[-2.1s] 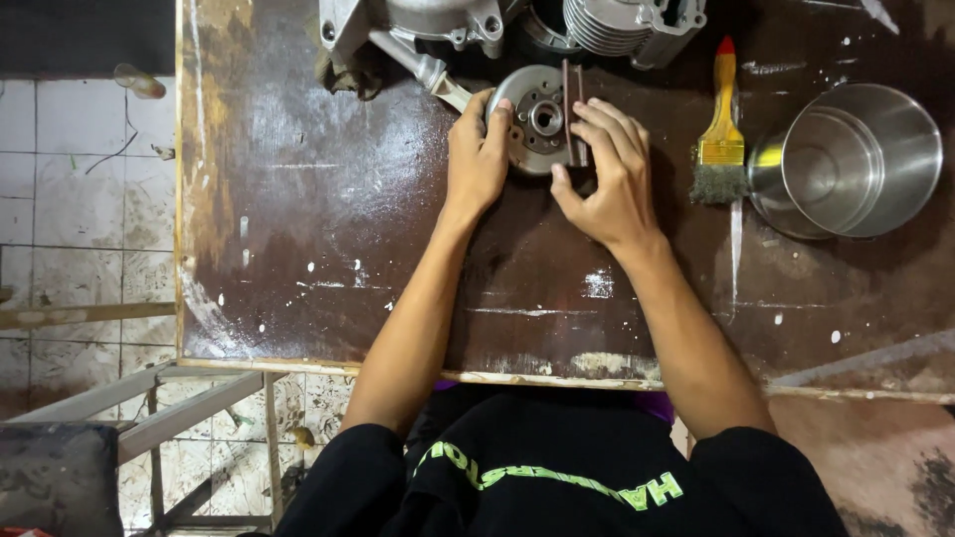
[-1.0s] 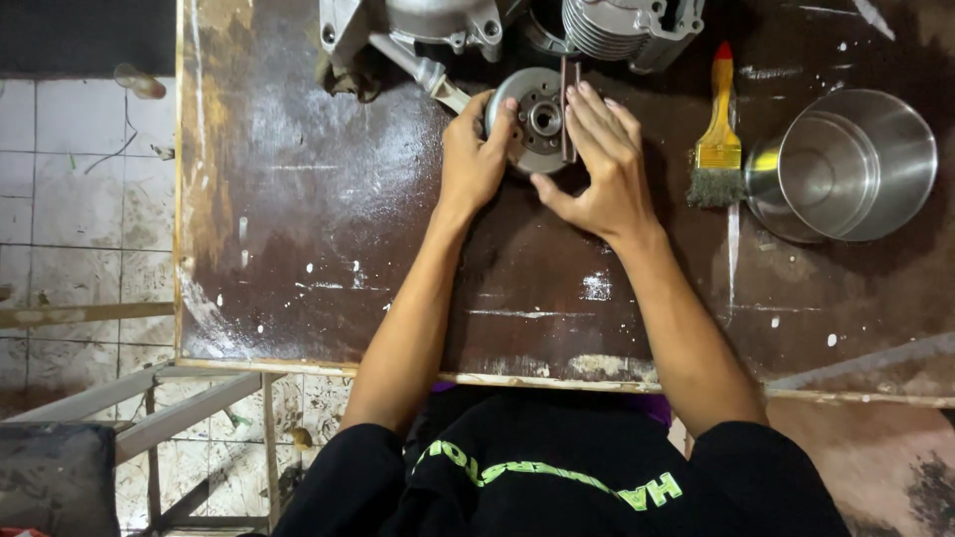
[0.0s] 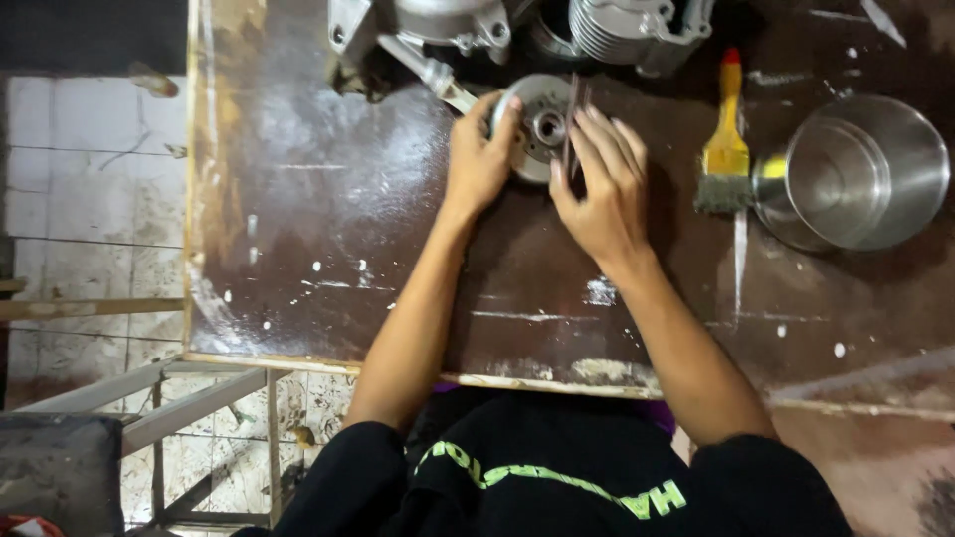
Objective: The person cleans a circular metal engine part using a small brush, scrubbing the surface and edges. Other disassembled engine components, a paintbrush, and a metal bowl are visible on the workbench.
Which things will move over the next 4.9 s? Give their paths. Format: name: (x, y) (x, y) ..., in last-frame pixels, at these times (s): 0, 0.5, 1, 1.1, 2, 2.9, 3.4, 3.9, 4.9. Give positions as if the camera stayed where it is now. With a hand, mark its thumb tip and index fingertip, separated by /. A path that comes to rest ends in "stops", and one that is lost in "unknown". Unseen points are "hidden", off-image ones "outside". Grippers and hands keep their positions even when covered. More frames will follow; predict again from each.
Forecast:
folded brown sandpaper: (573, 125) (574, 129) (571, 142) (572, 135) (571, 132) (570, 137) (575, 125) (573, 147) (570, 144)
right hand: (559, 164)/(573, 123) (560, 167)/(574, 125) (554, 188)/(573, 146) (563, 170)/(573, 133) (561, 177)/(573, 130) (545, 190)/(576, 122) (547, 179)/(581, 107) (553, 198)/(585, 117) (576, 167)/(577, 123)

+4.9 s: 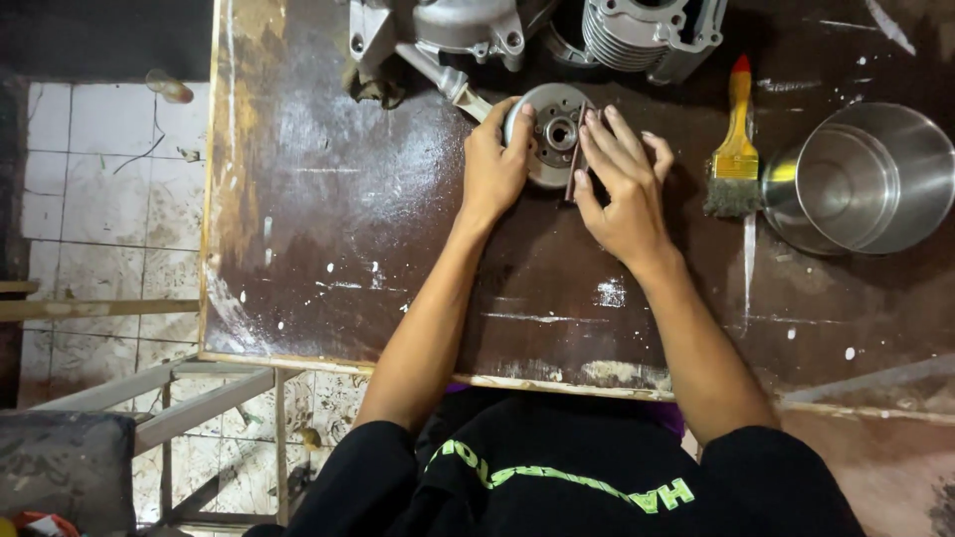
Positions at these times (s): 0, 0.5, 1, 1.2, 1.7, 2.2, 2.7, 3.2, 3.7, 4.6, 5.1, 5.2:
folded brown sandpaper: (576, 152) (581, 133) (578, 151) (577, 150) (584, 131) (577, 153) (582, 127) (589, 125) (596, 111) (596, 121) (591, 135) (592, 133)
left hand: (528, 108)/(523, 100) (529, 109)/(528, 104) (530, 108)/(524, 101) (530, 105)/(523, 99) (530, 105)/(523, 98) (527, 100)/(523, 93) (529, 106)/(524, 99) (535, 85)/(531, 79) stops
right hand: (582, 175)/(583, 132) (584, 153)/(587, 111) (584, 169)/(585, 125) (582, 171)/(587, 123) (586, 151)/(592, 104) (581, 173)/(586, 131) (584, 151)/(589, 105) (577, 160)/(597, 106) (568, 147)/(605, 81) (566, 151)/(607, 88) (570, 163)/(600, 99) (570, 163)/(598, 101)

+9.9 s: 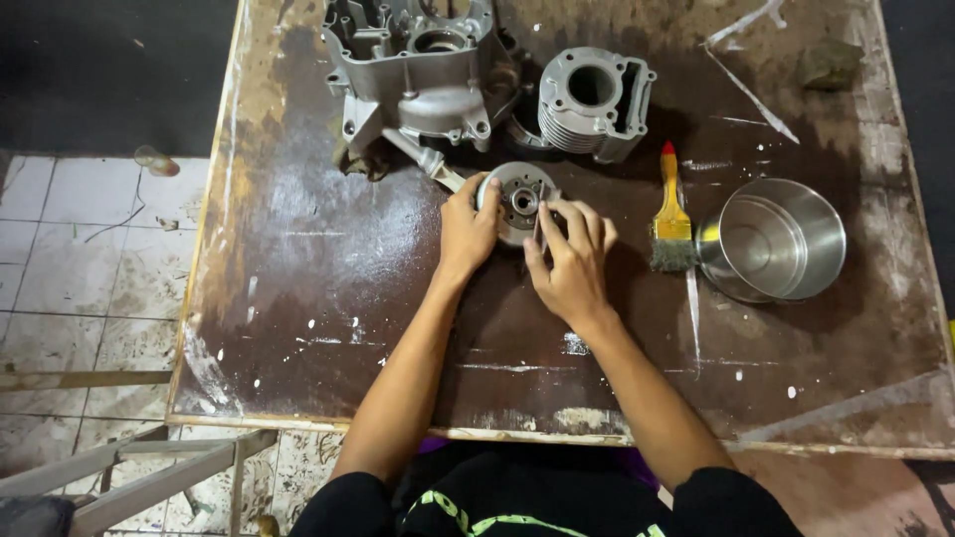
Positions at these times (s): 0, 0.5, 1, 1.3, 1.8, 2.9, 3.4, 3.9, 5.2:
folded brown sandpaper: (540, 221) (548, 196) (543, 215) (546, 211) (549, 199) (543, 217) (542, 222) (549, 189) (545, 215)
right hand: (528, 242)/(542, 207) (538, 217)/(547, 192) (525, 244)/(545, 207) (521, 242)/(548, 198) (519, 227)/(547, 184) (518, 236)/(543, 205) (509, 256)/(546, 205) (511, 229)/(555, 174) (529, 235)/(550, 191)

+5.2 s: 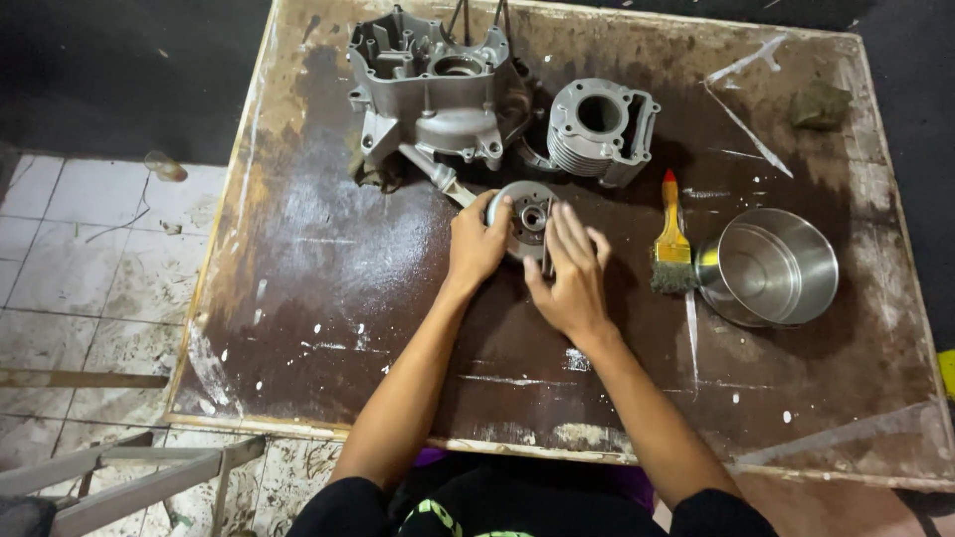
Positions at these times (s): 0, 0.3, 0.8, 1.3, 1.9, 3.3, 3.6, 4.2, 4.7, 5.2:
folded brown sandpaper: (548, 236) (549, 239) (552, 221) (547, 241) (546, 231) (546, 249) (554, 230) (554, 257) (552, 255) (551, 222)
right hand: (532, 254)/(553, 214) (535, 260)/(551, 221) (536, 247)/(553, 209) (509, 284)/(555, 220) (490, 306)/(539, 226) (521, 276)/(552, 231) (560, 254)/(552, 233) (570, 256)/(556, 240) (542, 301)/(553, 236) (543, 258)/(553, 217)

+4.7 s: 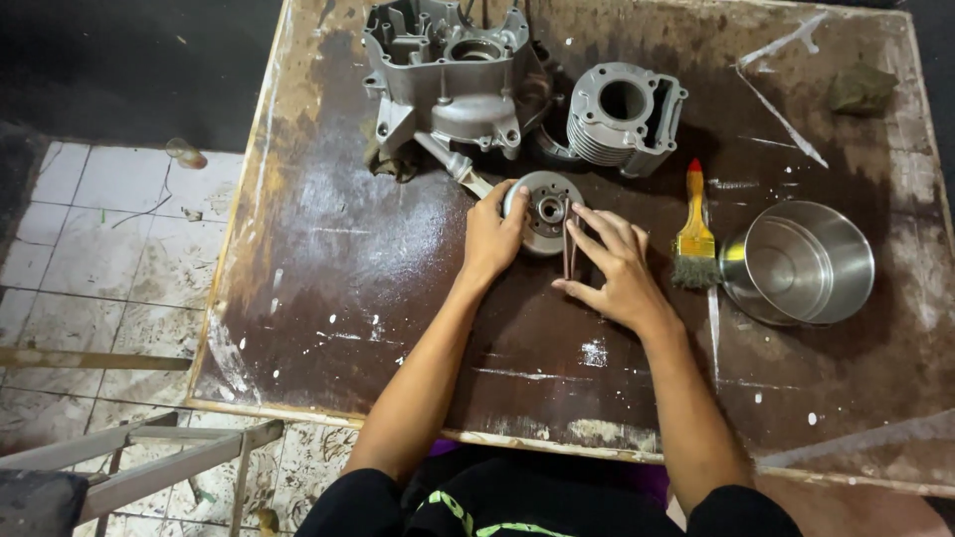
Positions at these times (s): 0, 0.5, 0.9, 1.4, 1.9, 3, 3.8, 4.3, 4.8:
folded brown sandpaper: (569, 242) (568, 207) (571, 202) (571, 215) (574, 206) (578, 212) (582, 206) (580, 214) (572, 230)
right hand: (557, 288)/(570, 222) (560, 245)/(570, 202) (562, 240)/(572, 204) (556, 250)/(567, 223) (558, 251)/(575, 209) (554, 258)/(575, 216) (563, 246)/(582, 207) (566, 248)/(579, 223) (574, 242)/(576, 235)

